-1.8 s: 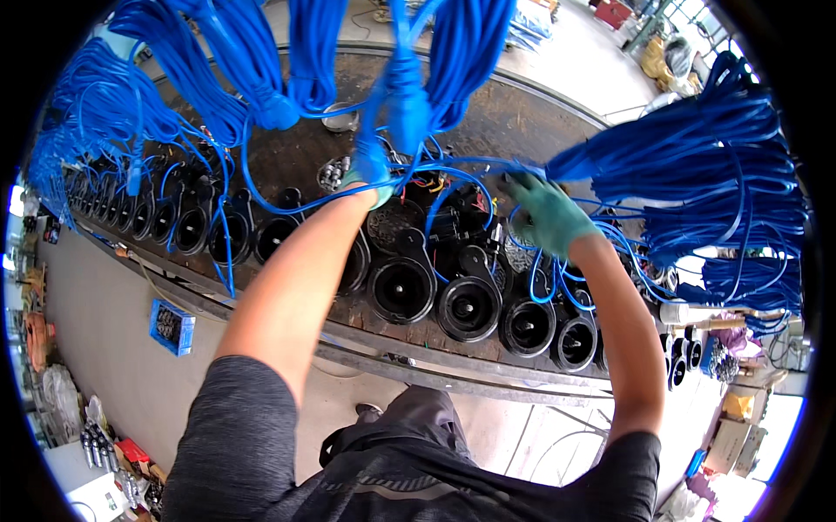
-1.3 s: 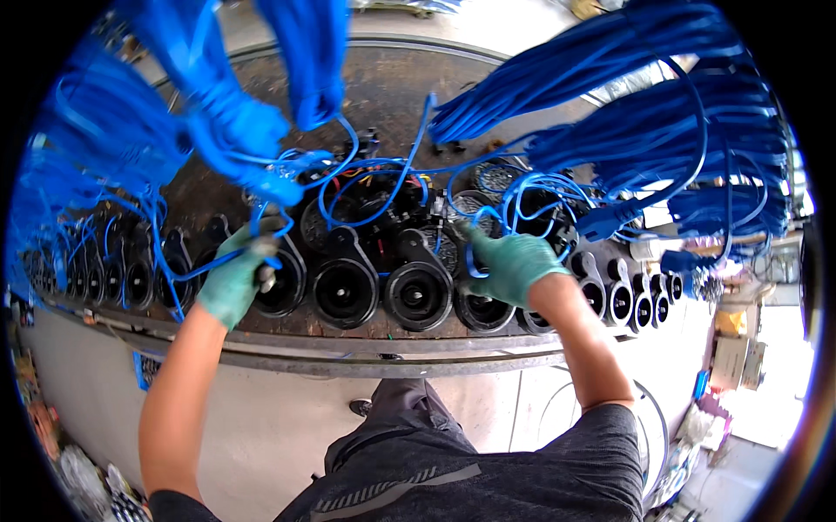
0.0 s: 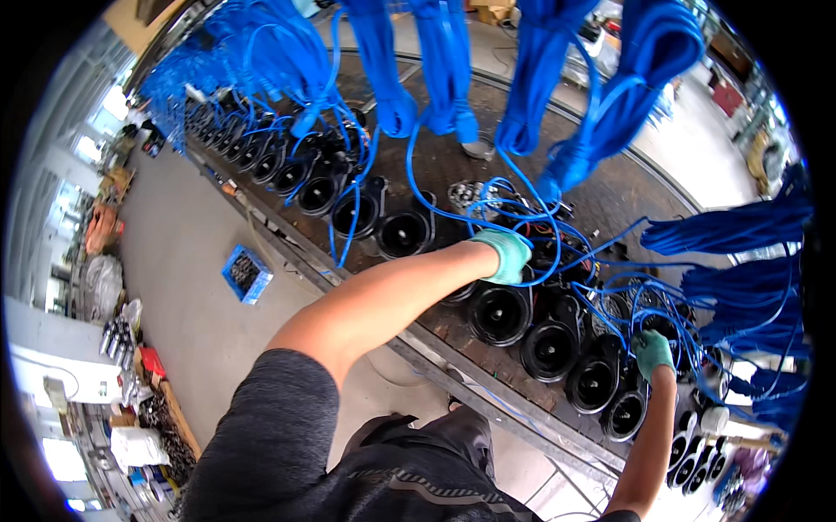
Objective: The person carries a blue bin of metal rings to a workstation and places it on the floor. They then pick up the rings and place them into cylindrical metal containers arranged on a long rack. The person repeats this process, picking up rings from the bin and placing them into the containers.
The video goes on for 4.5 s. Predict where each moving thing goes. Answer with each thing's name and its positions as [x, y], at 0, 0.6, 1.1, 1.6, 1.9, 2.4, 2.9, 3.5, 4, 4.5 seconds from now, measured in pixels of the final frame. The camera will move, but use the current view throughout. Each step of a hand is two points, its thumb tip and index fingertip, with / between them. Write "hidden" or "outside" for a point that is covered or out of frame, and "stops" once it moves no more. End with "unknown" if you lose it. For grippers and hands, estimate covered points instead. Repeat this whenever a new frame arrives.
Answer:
left hand: [511, 274]/[511, 265] [399, 289]/[391, 267] [355, 208]/[352, 206] [386, 168]/[392, 158] [355, 219]/[361, 203] [269, 396]/[271, 395] [261, 410]/[264, 409] [187, 363]/[191, 365] [204, 283]/[208, 283] [224, 289]/[229, 291]
right hand: [636, 341]/[637, 339] [506, 290]/[514, 271] [535, 279]/[532, 273] [541, 258]/[542, 253] [547, 259]/[542, 249] [467, 287]/[469, 276] [320, 308]/[322, 305] [254, 261]/[255, 263] [237, 277]/[239, 275] [250, 258]/[263, 257]

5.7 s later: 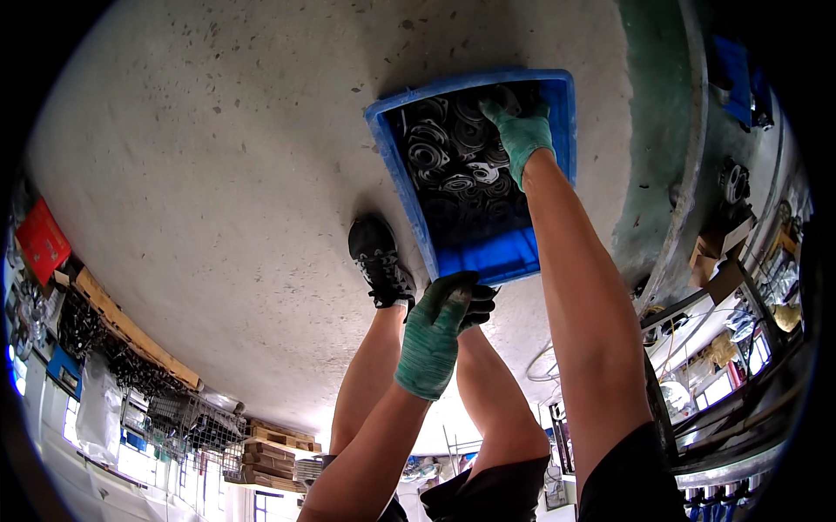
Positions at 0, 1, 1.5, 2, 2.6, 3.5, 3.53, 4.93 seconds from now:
stack of metal rings: [512, 104] [522, 204] [508, 325] [481, 317] [464, 300] [422, 328] [420, 329] [430, 321]
left hand: [464, 287]/[475, 274] [433, 269]/[422, 236] [465, 343]/[500, 271] [458, 325]/[490, 269] [430, 293]/[462, 244] [372, 326]/[439, 266] [370, 326]/[437, 266] [376, 319]/[439, 261]
right hand: [478, 103]/[521, 92] [516, 204]/[531, 160] [476, 355]/[505, 302] [510, 315]/[515, 290] [484, 367]/[458, 351] [452, 95]/[496, 96] [446, 93]/[488, 88] [403, 102]/[451, 86]

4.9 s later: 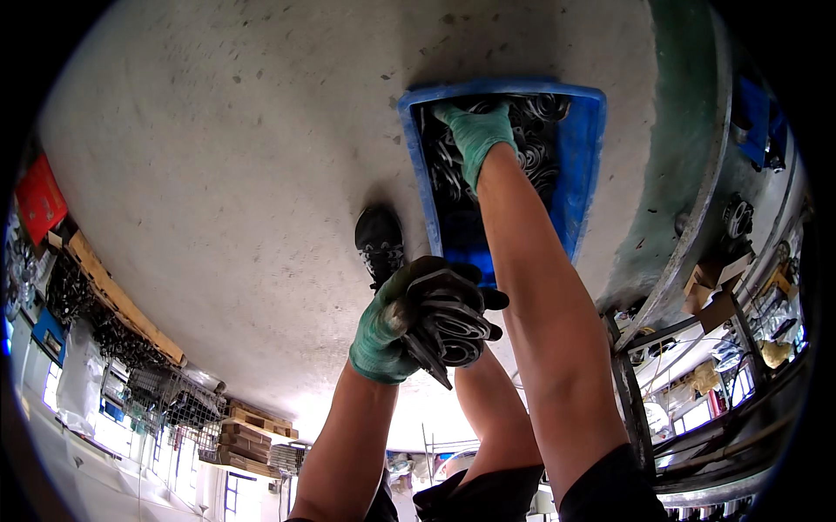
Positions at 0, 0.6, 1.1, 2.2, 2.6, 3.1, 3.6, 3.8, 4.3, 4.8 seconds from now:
stack of metal rings: [447, 324] [455, 336] [486, 403] outside outside outside [561, 514] [562, 507] [562, 494] [560, 487]
handful of metal rings: hidden [479, 128] [612, 416] outside outside outside outside [556, 515] [560, 503] [557, 499]
left hand: [395, 317]/[459, 264] [407, 335]/[462, 267] [435, 407]/[501, 337] outside outside outside [570, 516]/[567, 509] [569, 510]/[565, 503] [571, 495]/[567, 490] [569, 488]/[565, 482]
right hand: [434, 98]/[481, 89] [490, 140]/[497, 105] [642, 405]/[611, 368] outside outside outside outside/[562, 517] [555, 519]/[563, 510] [560, 506]/[564, 498] [555, 502]/[560, 496]

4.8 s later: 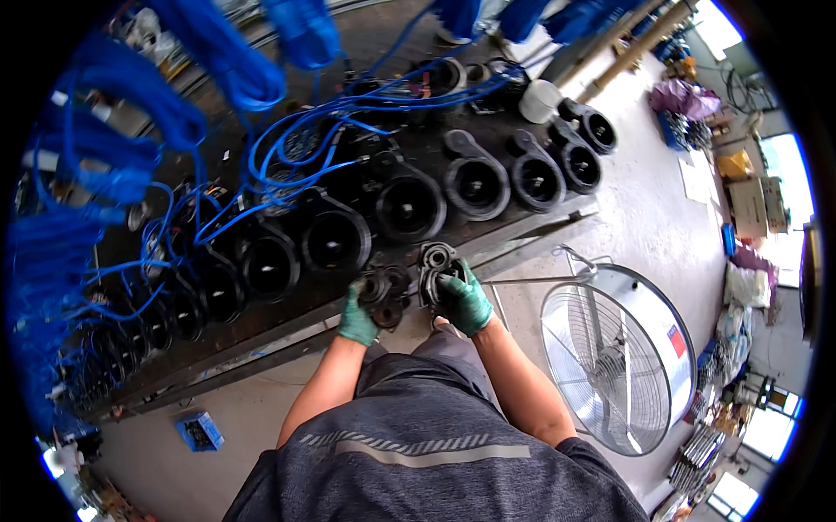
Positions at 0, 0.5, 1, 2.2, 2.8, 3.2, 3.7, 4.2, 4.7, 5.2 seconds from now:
stack of metal rings: [384, 292] [387, 297] [383, 310] [380, 317] [387, 319] [396, 317] stops
handful of metal rings: [439, 274] [584, 216] [584, 186] [589, 187] [571, 211] [572, 218] [572, 234] [568, 238] [548, 227] [530, 234]
left hand: [359, 278]/[385, 267] [362, 285]/[386, 273] [353, 304]/[377, 287] [347, 314]/[371, 293] [357, 313]/[379, 295] [365, 311]/[390, 291] [364, 311]/[389, 294] [370, 308]/[397, 293] [369, 310]/[395, 294] [363, 314]/[394, 297]
right hand: [446, 280]/[438, 255] [586, 213]/[588, 201] [579, 184]/[593, 183] [587, 186]/[601, 184] [570, 211]/[570, 198] [565, 212]/[557, 205] [569, 233]/[562, 217] [569, 240]/[561, 219] [546, 233]/[552, 208] [524, 236]/[530, 207]

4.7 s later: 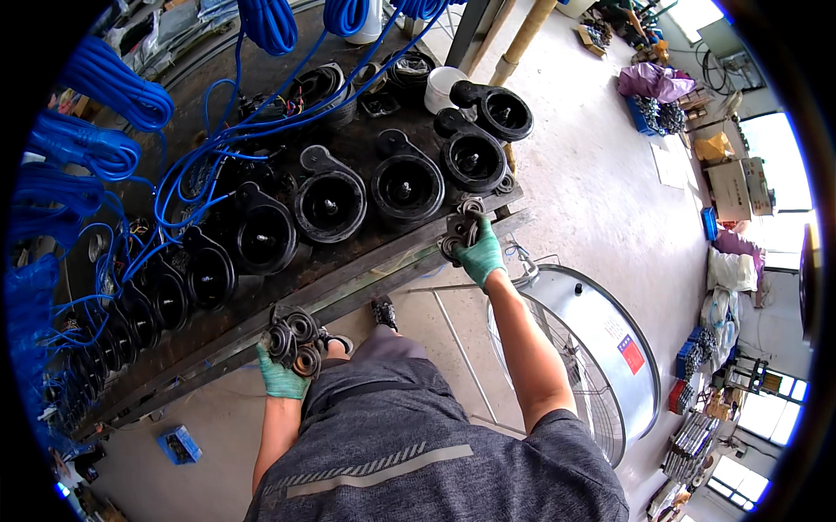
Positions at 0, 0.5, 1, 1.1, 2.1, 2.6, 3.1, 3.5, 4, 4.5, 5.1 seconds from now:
stack of metal rings: [294, 341] [292, 345] [283, 344] [283, 346] [256, 366] [248, 369] [238, 371] [232, 372] [223, 375] [223, 365] [210, 372]
handful of metal rings: [460, 235] [435, 244] [392, 256] [380, 252] [335, 297] [331, 285] [319, 297] hidden hidden hidden hidden
flanged metal ring: hidden hidden [382, 258] [369, 254] [348, 258] stops
flanged metal ring: hidden hidden hidden hidden hidden [321, 273] [320, 270] [320, 272] [321, 274] [254, 311] [254, 311]
left hand: [262, 333]/[291, 315] [256, 337]/[290, 319] [256, 338]/[284, 319] [254, 340]/[283, 321] [230, 367]/[251, 343] [222, 369]/[245, 344] [213, 372]/[233, 349] [209, 372]/[226, 349] [198, 373]/[217, 349] [208, 366]/[224, 343] [191, 359]/[206, 342]
right hand: [456, 242]/[465, 212] [427, 248]/[435, 214] [385, 258]/[401, 230] [373, 254]/[392, 226] [332, 285]/[330, 281] [326, 276]/[325, 262] [309, 306]/[312, 280] [290, 311]/[288, 276] [326, 285]/[330, 257] [225, 379]/[222, 355] [213, 373]/[209, 363]

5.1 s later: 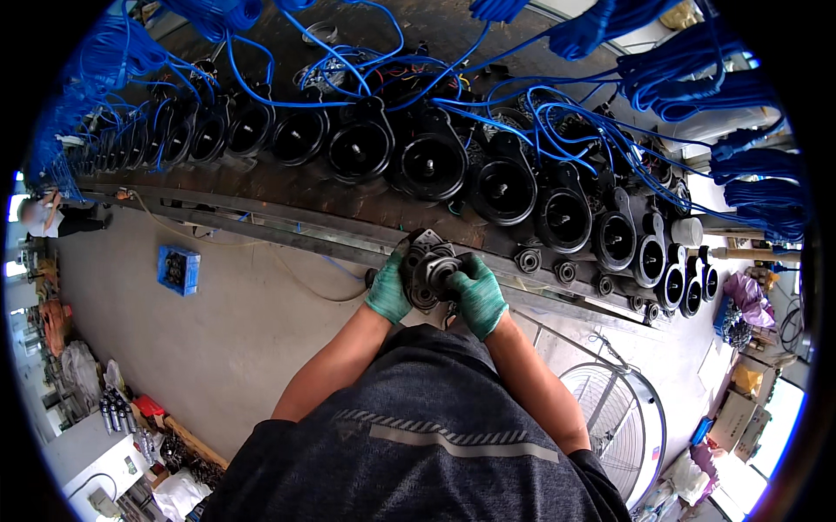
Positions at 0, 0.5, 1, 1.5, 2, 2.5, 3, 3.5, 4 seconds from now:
stack of metal rings: [427, 270] [360, 268] [344, 267] [317, 263] [318, 243] [268, 255] [255, 248] [229, 251] [214, 246]
flanged metal ring: [441, 274] [479, 257] [526, 259] stops
flanged metal ring: hidden hidden [478, 266] [424, 221] [467, 238] stops
flanged metal ring: hidden hidden hidden hidden [345, 269] [412, 221] stops
flanged metal ring: hidden hidden hidden hidden hidden hidden [257, 238] [338, 195] [300, 195]
left hand: [404, 238]/[434, 236] [333, 246]/[364, 239] [315, 245]/[344, 237] [286, 240]/[317, 230] [283, 227]/[318, 215] [235, 249]/[262, 228] [229, 236]/[254, 218] [209, 236]/[236, 221] [200, 228]/[217, 212]
right hand: [447, 278]/[445, 264] [481, 255]/[484, 248] [469, 258]/[472, 246] [425, 241]/[420, 222] [324, 272]/[335, 249] [363, 223]/[366, 213] [275, 241]/[282, 229] [336, 208]/[346, 198] [231, 209]/[235, 210]

